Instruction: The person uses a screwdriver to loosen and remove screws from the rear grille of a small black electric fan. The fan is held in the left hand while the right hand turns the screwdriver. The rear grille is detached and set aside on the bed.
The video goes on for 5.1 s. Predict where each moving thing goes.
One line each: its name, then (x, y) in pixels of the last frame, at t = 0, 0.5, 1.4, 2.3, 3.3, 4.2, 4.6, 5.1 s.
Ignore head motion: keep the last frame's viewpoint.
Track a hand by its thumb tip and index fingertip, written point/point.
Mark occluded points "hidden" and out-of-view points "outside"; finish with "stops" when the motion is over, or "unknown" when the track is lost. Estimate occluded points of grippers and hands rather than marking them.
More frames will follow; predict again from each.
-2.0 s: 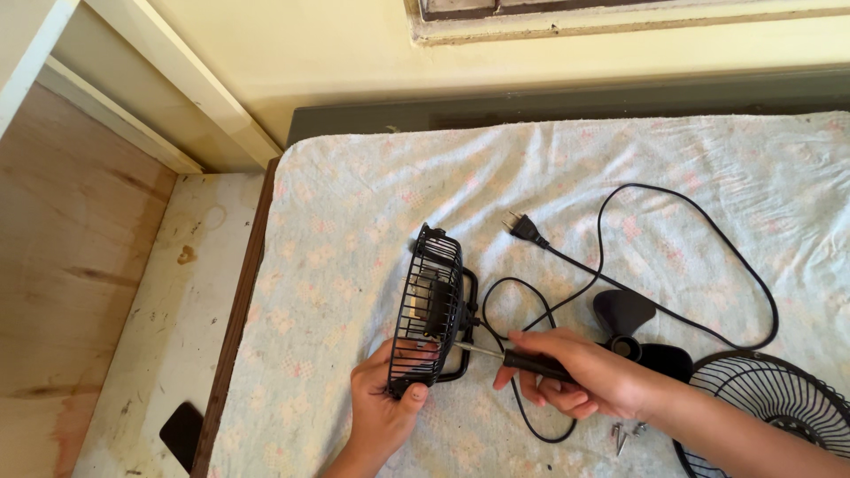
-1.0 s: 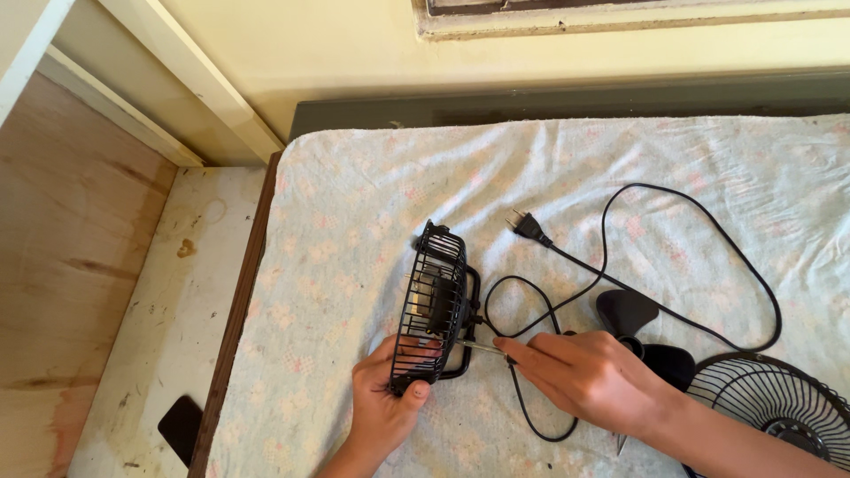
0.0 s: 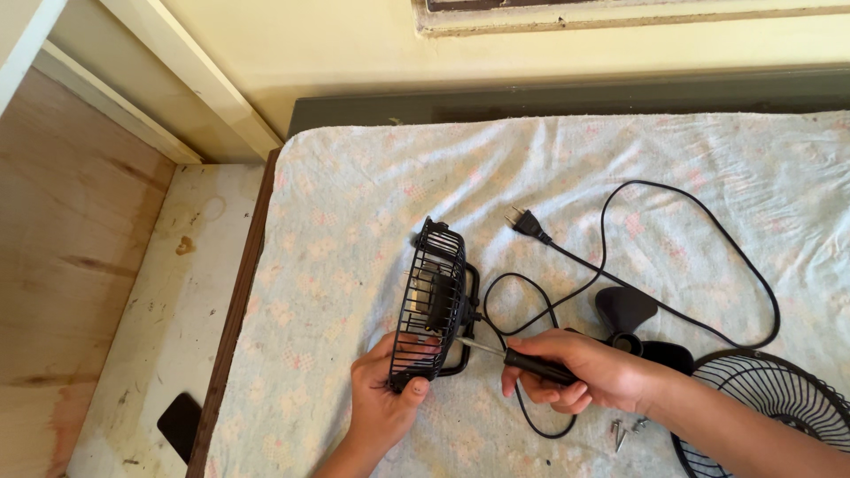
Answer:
right hand: (514, 337)/(516, 394) (509, 353)/(509, 390) (503, 364)/(513, 364) (507, 359)/(488, 358) (531, 313)/(520, 364) (513, 366)/(507, 336) (512, 363)/(500, 325) (509, 343)/(523, 367)

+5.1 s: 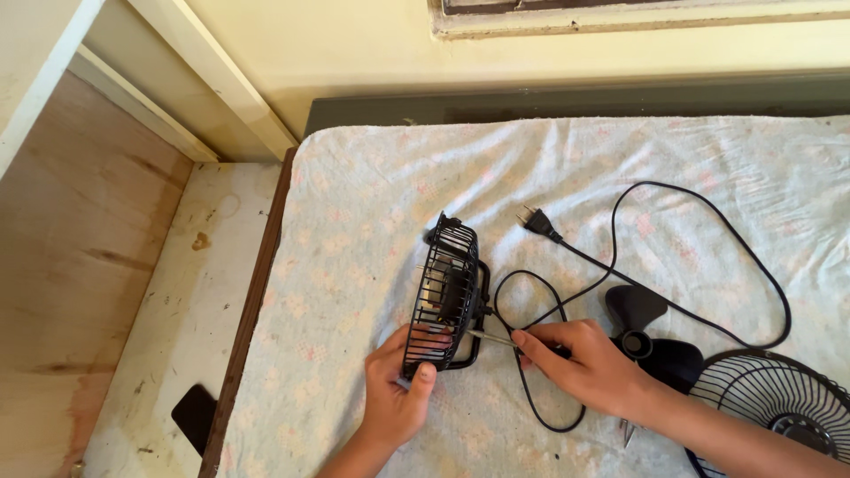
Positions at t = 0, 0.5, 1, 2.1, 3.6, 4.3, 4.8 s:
black-handled screwdriver: (526, 347) (525, 347) (525, 344) (529, 339) (532, 346) (542, 340) (531, 373)
left hand: (432, 363)/(443, 342) (407, 366)/(441, 346) (403, 357)/(437, 340) (404, 360)/(443, 342) (416, 364)/(451, 342) (416, 367)/(448, 344) (423, 362)/(452, 347)
right hand: (517, 339)/(531, 364) (517, 345)/(528, 371) (516, 358)/(528, 348) (531, 351)/(533, 344) (526, 364)/(540, 351) (537, 361)/(532, 336) (503, 360)/(501, 341)

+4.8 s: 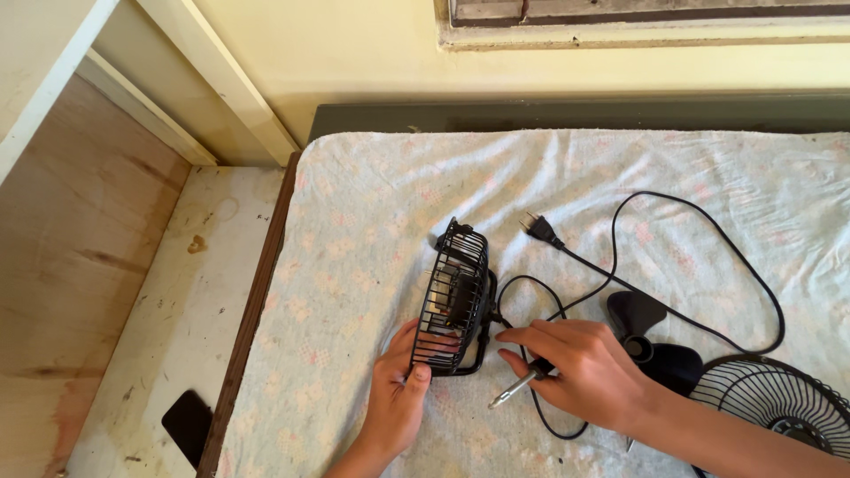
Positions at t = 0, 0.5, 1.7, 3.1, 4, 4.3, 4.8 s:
small black fan body with rear grille and stand: (453, 299) (451, 298) (451, 297) (453, 296) (436, 293) stops
black-handled screwdriver: (534, 373) (513, 358) (510, 364) (517, 356) (654, 420) (651, 424) (605, 380)
left hand: (429, 360)/(455, 347) (427, 361)/(455, 350) (423, 365)/(453, 346) (424, 365)/(452, 342) (412, 366)/(425, 335) (404, 367)/(418, 332) (407, 367)/(419, 344)
right hand: (506, 361)/(505, 342) (484, 349)/(481, 329) (480, 348)/(477, 329) (489, 357)/(485, 334) (642, 430)/(622, 406) (644, 435)/(623, 414) (610, 406)/(596, 372)

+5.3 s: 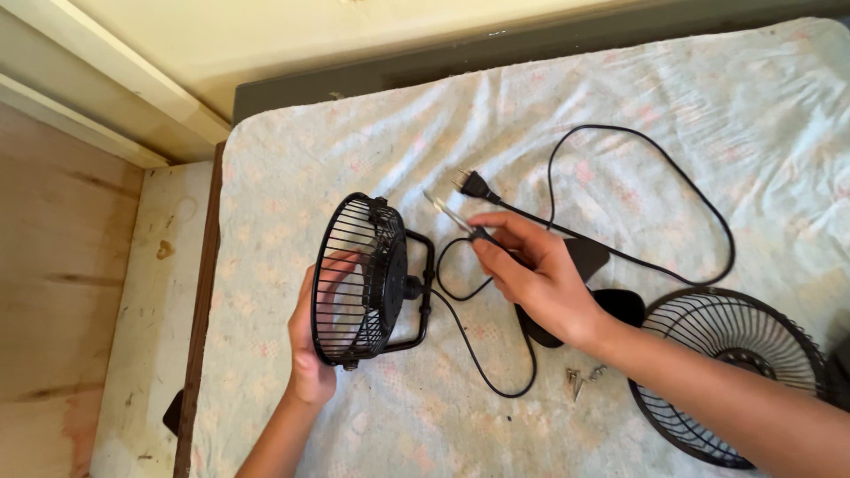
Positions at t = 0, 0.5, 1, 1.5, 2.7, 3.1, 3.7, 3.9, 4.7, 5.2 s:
small black fan body with rear grille and stand: (364, 281) (367, 274) (371, 266) (370, 271) (363, 276) (357, 276) (357, 284) (361, 285) stops
black-handled screwdriver: (479, 235) (470, 276) (472, 276) (469, 280) (463, 275) (461, 274) (459, 276) (462, 274) (457, 276) (463, 279)
left hand: (298, 353)/(349, 262) (306, 315)/(374, 232) (317, 318)/(380, 232) (330, 328)/(381, 234) (329, 365)/(369, 259) (305, 342)/(365, 245) (329, 311)/(368, 242) (352, 311)/(374, 249) (364, 320)/(375, 256) (357, 322)/(379, 252)
right hand: (481, 252)/(467, 229) (472, 286)/(462, 278) (475, 286)/(456, 272) (467, 280)/(447, 283) (464, 279)/(443, 273) (467, 270)/(449, 276) (459, 277)/(441, 279) (462, 282)/(448, 275) (455, 292)/(443, 264) (457, 279)/(435, 284)

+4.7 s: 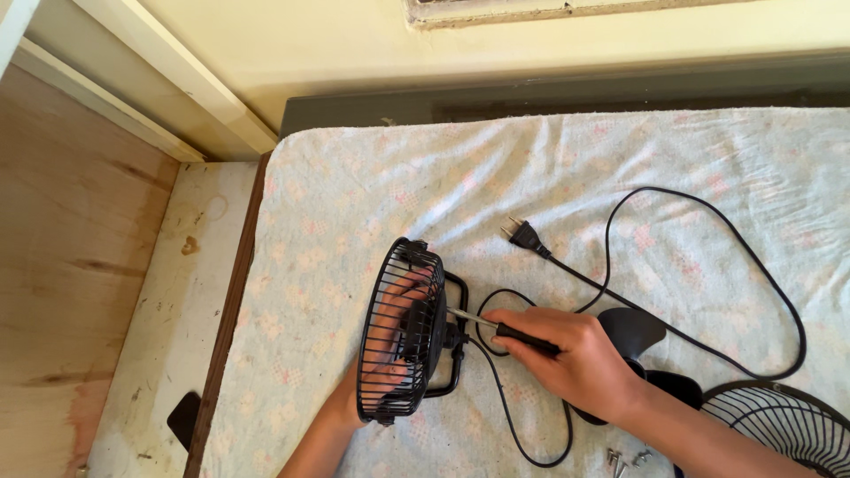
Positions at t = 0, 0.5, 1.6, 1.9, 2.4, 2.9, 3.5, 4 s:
right hand: (502, 347)/(492, 314) (505, 333)/(479, 332) (510, 351)/(490, 305) (523, 305)/(490, 322) (505, 332)/(489, 323) (500, 350)/(490, 316) (530, 301)/(489, 331) (501, 333)/(489, 318)

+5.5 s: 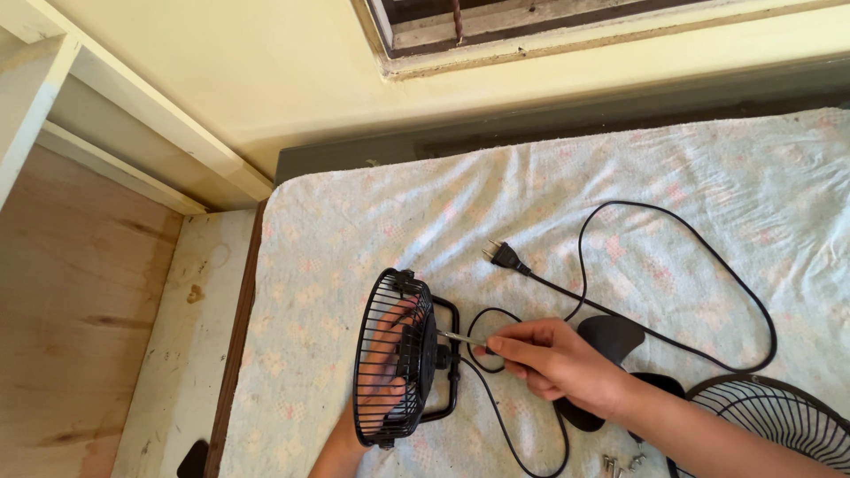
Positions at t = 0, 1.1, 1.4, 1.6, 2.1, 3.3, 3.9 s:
right hand: (496, 342)/(481, 357) (500, 330)/(491, 370) (497, 329)/(491, 376) (499, 332)/(497, 377) (499, 342)/(497, 378) (504, 333)/(499, 376) (494, 351)/(488, 345)

